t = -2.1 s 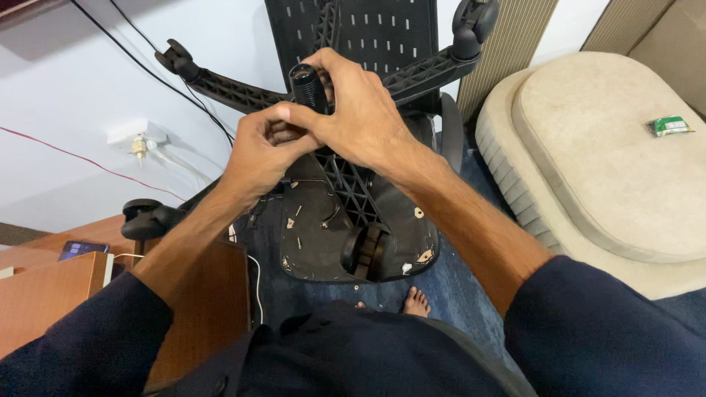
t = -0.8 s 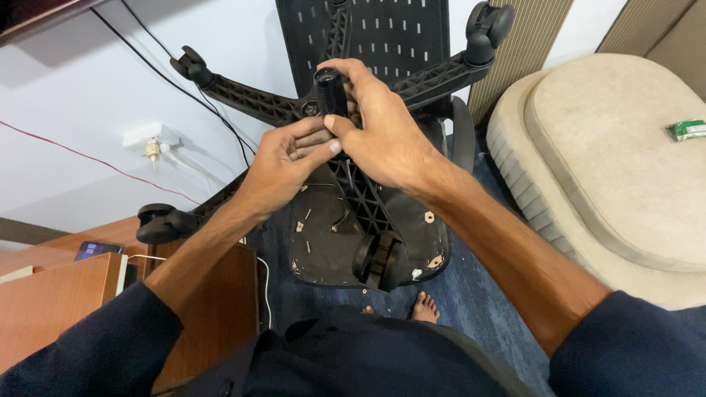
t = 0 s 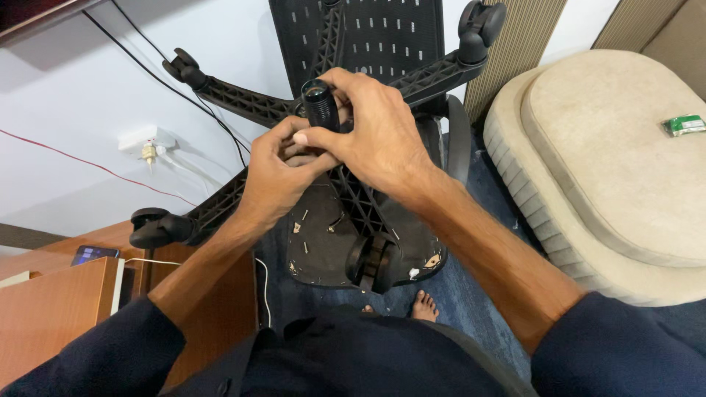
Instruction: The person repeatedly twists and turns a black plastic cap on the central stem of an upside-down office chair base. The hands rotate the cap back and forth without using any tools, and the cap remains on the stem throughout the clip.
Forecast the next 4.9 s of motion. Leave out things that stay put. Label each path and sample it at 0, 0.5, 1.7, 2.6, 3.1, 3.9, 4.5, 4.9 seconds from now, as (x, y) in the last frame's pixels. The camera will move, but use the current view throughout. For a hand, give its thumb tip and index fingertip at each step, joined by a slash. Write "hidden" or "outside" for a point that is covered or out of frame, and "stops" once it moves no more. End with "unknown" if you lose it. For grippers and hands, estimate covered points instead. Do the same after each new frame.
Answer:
left hand: (337, 154)/(326, 138) (336, 153)/(329, 132) (335, 154)/(322, 148) (331, 160)/(334, 129) (328, 145)/(336, 125) (343, 147)/(341, 128) (342, 151)/(341, 141) (340, 155)/(343, 132)
right hand: (306, 139)/(322, 93) (307, 127)/(321, 80) (301, 138)/(323, 91) (311, 126)/(319, 75) (322, 117)/(325, 65) (300, 130)/(328, 86) (307, 133)/(331, 88) (311, 119)/(323, 78)

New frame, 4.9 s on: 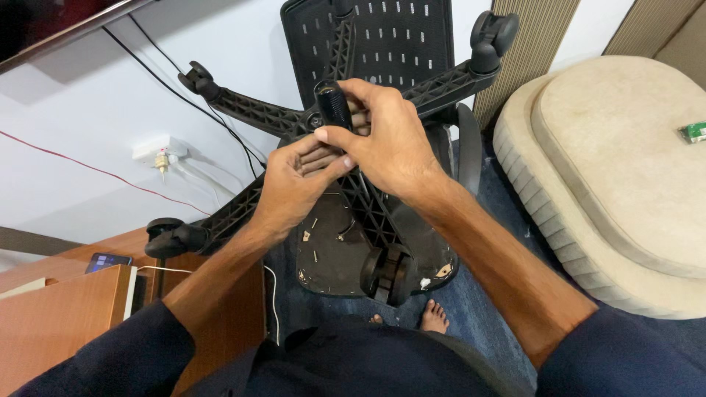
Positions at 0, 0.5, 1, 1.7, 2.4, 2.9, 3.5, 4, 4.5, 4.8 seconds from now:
left hand: (347, 163)/(349, 140) (340, 160)/(345, 144) (349, 160)/(356, 148) (354, 166)/(351, 145) (350, 162)/(352, 138) (352, 160)/(348, 119) (350, 156)/(348, 121) (349, 159)/(355, 147) stops
right hand: (319, 128)/(330, 88) (314, 134)/(319, 86) (316, 134)/(311, 90) (317, 145)/(331, 111) (307, 149)/(342, 126) (320, 154)/(333, 108) (319, 145)/(334, 96) (318, 134)/(326, 91) (326, 138)/(326, 88) (315, 148)/(325, 108)

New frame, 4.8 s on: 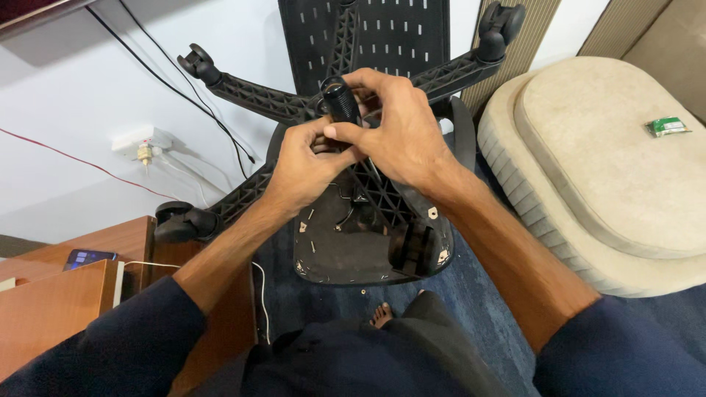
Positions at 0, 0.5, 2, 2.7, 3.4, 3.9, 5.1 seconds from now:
black ribbed-handle screwdriver: (343, 107) (333, 108) (350, 106) (337, 95) (331, 102) (336, 99) (346, 93)
left hand: (363, 148)/(363, 134) (353, 146)/(359, 127) (359, 142)/(352, 138) (345, 143)/(348, 140) (348, 149)/(350, 141) (345, 149)/(343, 152) (359, 141)/(369, 124)
right hand: (331, 131)/(340, 90) (330, 129)/(331, 80) (331, 131)/(349, 98) (337, 125)/(340, 61) (328, 125)/(333, 78) (327, 120)/(333, 70) (344, 112)/(352, 60)

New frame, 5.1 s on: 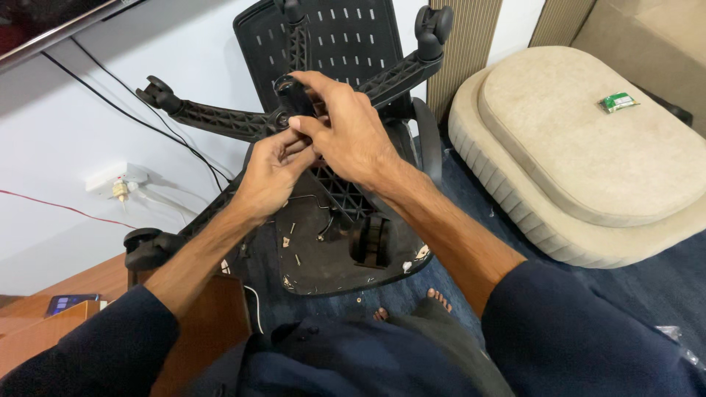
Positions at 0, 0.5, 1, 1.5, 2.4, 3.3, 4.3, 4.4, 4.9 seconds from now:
black ribbed-handle screwdriver: (297, 104) (293, 96) (293, 107) (295, 109) (296, 122) (296, 109) stops
left hand: (317, 147)/(325, 131) (314, 144)/(322, 120) (308, 147)/(312, 132) (310, 154)/(312, 139) (320, 160)/(314, 130) (318, 157)/(322, 137) stops
right hand: (295, 121)/(296, 73) (288, 118)/(295, 67) (291, 128)/(291, 81) (283, 129)/(285, 80) (281, 151)/(302, 96) (291, 131)/(290, 81) (289, 128)/(291, 78) (283, 138)/(294, 96) (289, 131)/(295, 85)

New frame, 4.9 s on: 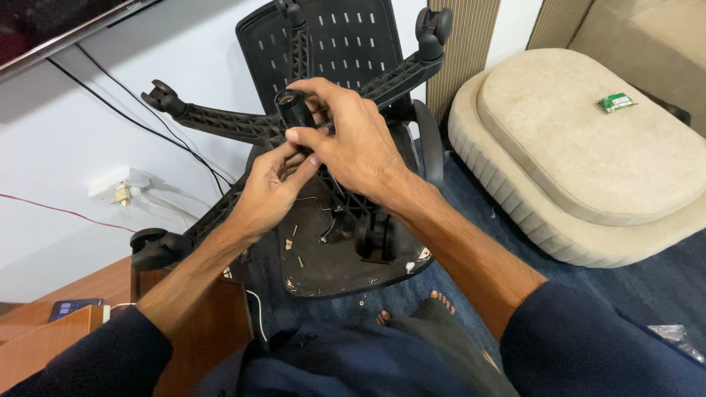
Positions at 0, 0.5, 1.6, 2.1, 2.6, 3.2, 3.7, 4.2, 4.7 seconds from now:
black ribbed-handle screwdriver: (297, 115) (297, 111) (299, 114) (296, 114) (300, 115) (297, 114) (294, 98) (306, 116) (305, 119)
left hand: (317, 160)/(324, 140) (317, 159)/(317, 139) (314, 159)/(317, 140) (308, 158)/(313, 144) (312, 165)/(315, 148) (309, 159)/(311, 140) (315, 147)/(313, 122) (325, 161)/(332, 145) (324, 159)/(324, 143)
right hand: (290, 136)/(296, 91) (291, 126)/(282, 75) (292, 134)/(290, 90) (287, 137)/(293, 92) (282, 129)/(291, 88) (285, 129)/(294, 84) (294, 118)/(303, 65) (305, 135)/(310, 91) (285, 140)/(310, 97)

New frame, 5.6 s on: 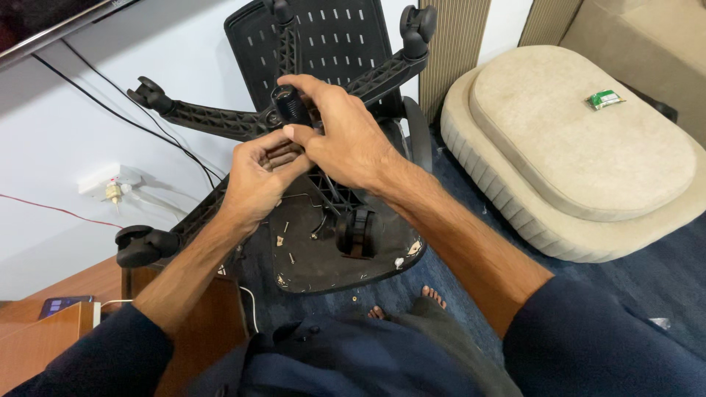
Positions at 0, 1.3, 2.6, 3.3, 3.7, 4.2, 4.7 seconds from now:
black ribbed-handle screwdriver: (292, 110) (305, 117) (302, 116) (304, 116) (308, 117) (314, 120) (316, 138)
left hand: (313, 157)/(313, 139) (320, 162)/(316, 141) (313, 160)/(314, 148) (313, 170)/(322, 149) (314, 164)/(322, 149) (318, 167)/(327, 156) (320, 185)/(318, 166)
right hand: (286, 130)/(284, 81) (300, 135)/(287, 84) (296, 134)/(300, 83) (287, 134)/(294, 84) (292, 139)/(302, 88) (295, 146)/(308, 101) (284, 161)/(320, 111)

